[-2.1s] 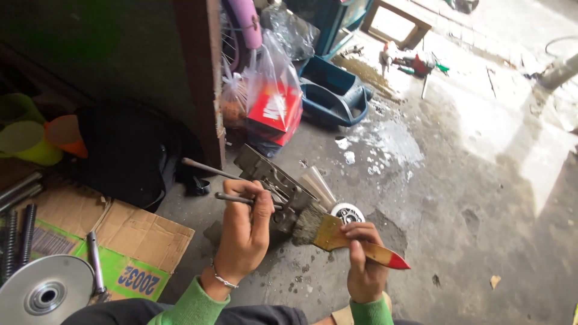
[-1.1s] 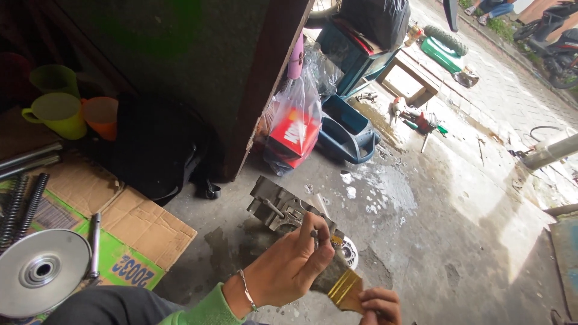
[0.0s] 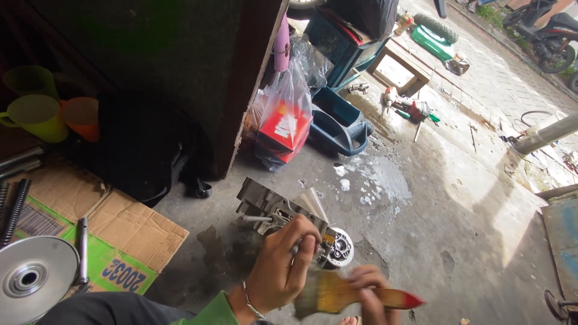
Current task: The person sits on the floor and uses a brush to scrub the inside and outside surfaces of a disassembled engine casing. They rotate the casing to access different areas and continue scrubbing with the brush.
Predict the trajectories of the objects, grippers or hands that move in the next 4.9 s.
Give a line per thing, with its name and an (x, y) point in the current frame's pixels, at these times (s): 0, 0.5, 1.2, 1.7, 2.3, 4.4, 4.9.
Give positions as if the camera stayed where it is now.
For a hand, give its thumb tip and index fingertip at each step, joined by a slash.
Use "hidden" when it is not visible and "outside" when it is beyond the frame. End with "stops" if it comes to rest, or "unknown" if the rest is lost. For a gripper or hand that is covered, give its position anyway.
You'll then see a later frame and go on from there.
metal engine casing with long studs: (278, 213) (287, 219) (287, 221) (286, 221) (287, 220) hidden (267, 262)
wooden paintbrush with red tip: (352, 294) (362, 271) (354, 255) (356, 260) (380, 253) (334, 269) (264, 245)
left hand: (312, 240)/(317, 246) (301, 258)/(304, 264) (306, 258)/(309, 262) stops
right hand: (361, 293)/(354, 289) (373, 267)/(367, 267) (363, 266)/(361, 258) (362, 270)/(357, 260) (385, 264)/(384, 255) (329, 273)/(328, 268) (262, 256)/(255, 253)

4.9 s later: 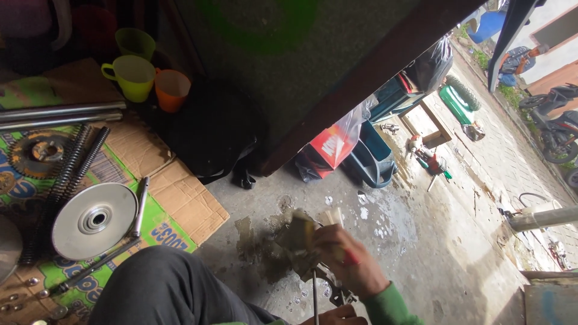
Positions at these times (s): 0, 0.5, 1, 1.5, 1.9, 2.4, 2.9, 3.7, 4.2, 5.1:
metal engine casing with long studs: (305, 259) (311, 255) (317, 255) (314, 255) (327, 249) (364, 238) (321, 224) (334, 237) (367, 259) (377, 264)
wooden paintbrush with red tip: (323, 242) (353, 245) (388, 264) (376, 293) (413, 279) (393, 279) (357, 277) (377, 274) (369, 281) (346, 287)
left hand: (358, 321)/(353, 313) outside outside outside outside (321, 201)/(316, 213) (276, 146)/(274, 152) (297, 162)/(291, 150) (331, 197)/(335, 188) (340, 211)/(344, 206)
right hand: (318, 252)/(316, 247) (351, 252)/(347, 248) (397, 273)/(385, 272) (380, 300)/(378, 297) (419, 285)/(418, 278) (391, 281)/(391, 271) (357, 281)/(351, 267) (373, 282)/(377, 272) (365, 279)/(364, 273) (350, 278)/(350, 286)

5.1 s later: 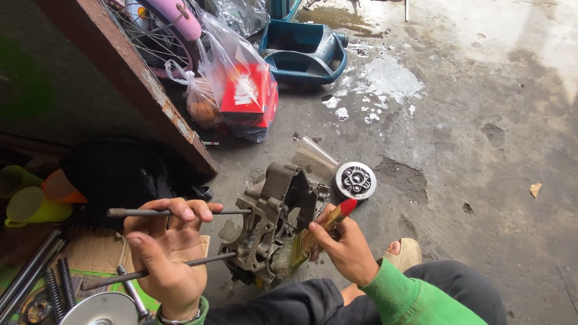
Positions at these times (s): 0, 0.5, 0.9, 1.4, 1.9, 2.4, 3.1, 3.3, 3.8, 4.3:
metal engine casing with long studs: (271, 224) (264, 220) (263, 220) (269, 218) (268, 217) (267, 218) (268, 218) (268, 216) (266, 214) (263, 212)
wooden paintbrush with red tip: (312, 237) (325, 222) (321, 230) (316, 232) (321, 224) (324, 223) (309, 222) (315, 224) (324, 214) (328, 215)
left hand: (133, 238)/(167, 210) (130, 229)/(150, 202) (121, 225)/(145, 200) (126, 227)/(149, 201) (122, 226)/(146, 201) (119, 224)/(144, 198) (123, 224)/(145, 198) (115, 220)/(137, 196) (111, 216)/(128, 193) (113, 212)/(123, 191)
right hand: (309, 224)/(317, 231) (317, 225)/(318, 219) (316, 224)/(322, 227) (306, 228)/(315, 230) (312, 227)/(320, 223) (314, 224)/(322, 222) (303, 223)/(304, 219) (311, 216)/(314, 220) (318, 210)/(320, 210) (325, 211)/(326, 210)

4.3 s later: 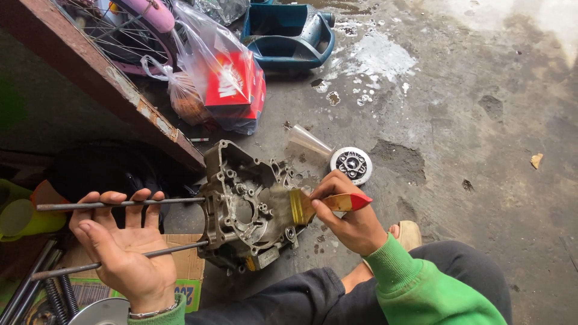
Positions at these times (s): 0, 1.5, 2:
wooden paintbrush with red tip: (318, 205) (322, 216) (323, 219)
left hand: (83, 222)/(96, 198) (99, 216)/(98, 202) (97, 221)/(101, 209)
right hand: (314, 201)/(315, 201) (316, 208)/(319, 214) (318, 210)/(320, 215)

